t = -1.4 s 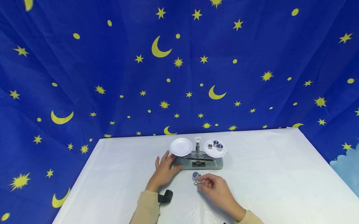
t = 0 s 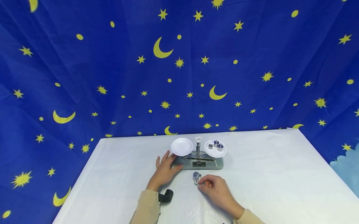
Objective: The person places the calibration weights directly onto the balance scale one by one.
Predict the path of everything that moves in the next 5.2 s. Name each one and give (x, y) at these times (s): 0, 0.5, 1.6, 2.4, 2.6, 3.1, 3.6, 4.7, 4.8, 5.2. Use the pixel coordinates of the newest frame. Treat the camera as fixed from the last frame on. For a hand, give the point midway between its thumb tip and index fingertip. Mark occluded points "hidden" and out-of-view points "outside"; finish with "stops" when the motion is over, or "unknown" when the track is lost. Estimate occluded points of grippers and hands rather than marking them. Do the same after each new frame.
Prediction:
small silver calibration weight: (199, 186) (198, 185) (199, 183) (199, 178) (201, 175) (204, 170) (209, 164) (212, 152) stops
right hand: (198, 186) (198, 186) (198, 184) (199, 179) (200, 177) (203, 171) (208, 165) (212, 153) (212, 153) (214, 151)

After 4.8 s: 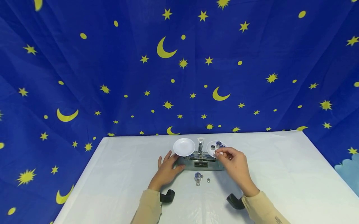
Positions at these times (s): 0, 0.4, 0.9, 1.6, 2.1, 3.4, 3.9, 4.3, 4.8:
right hand: (215, 154) (217, 153) (216, 152) (217, 152) (217, 151) (214, 154) (205, 162) (201, 167) (197, 172)

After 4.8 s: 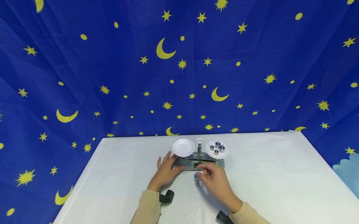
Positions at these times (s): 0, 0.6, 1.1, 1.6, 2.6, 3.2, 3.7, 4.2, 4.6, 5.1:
large silver calibration weight: (196, 177) (196, 177) (196, 177) (197, 177) (196, 177) (196, 176) (196, 175) (196, 172) (195, 169) (193, 163)
right hand: (196, 172) (194, 175) (195, 176) (196, 177) (196, 176) (197, 174) (196, 172) (196, 171) (196, 169) (193, 163)

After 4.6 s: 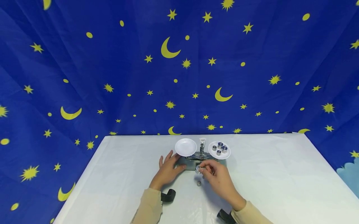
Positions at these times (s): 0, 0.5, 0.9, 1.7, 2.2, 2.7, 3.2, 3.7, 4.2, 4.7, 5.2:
large silver calibration weight: (198, 169) (196, 163) (194, 159) (189, 154) (186, 149) (184, 145) stops
right hand: (198, 169) (196, 163) (193, 158) (190, 154) (185, 147) (183, 143) stops

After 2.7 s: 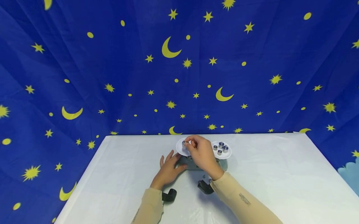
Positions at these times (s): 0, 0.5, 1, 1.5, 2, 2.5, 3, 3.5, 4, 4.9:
right hand: (184, 143) (183, 143) (183, 143) (183, 144) (183, 143) (183, 142) (187, 142) (195, 151) (199, 164) (198, 179)

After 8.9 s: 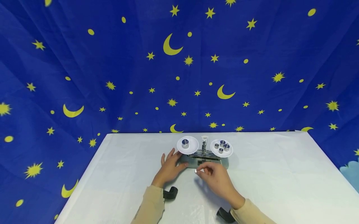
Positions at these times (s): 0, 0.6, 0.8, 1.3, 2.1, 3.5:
small silver calibration weight: (196, 171) (195, 164) (194, 163) (194, 158) (190, 153) (186, 148)
right hand: (196, 173) (194, 167) (194, 165) (194, 161) (190, 154) (186, 148)

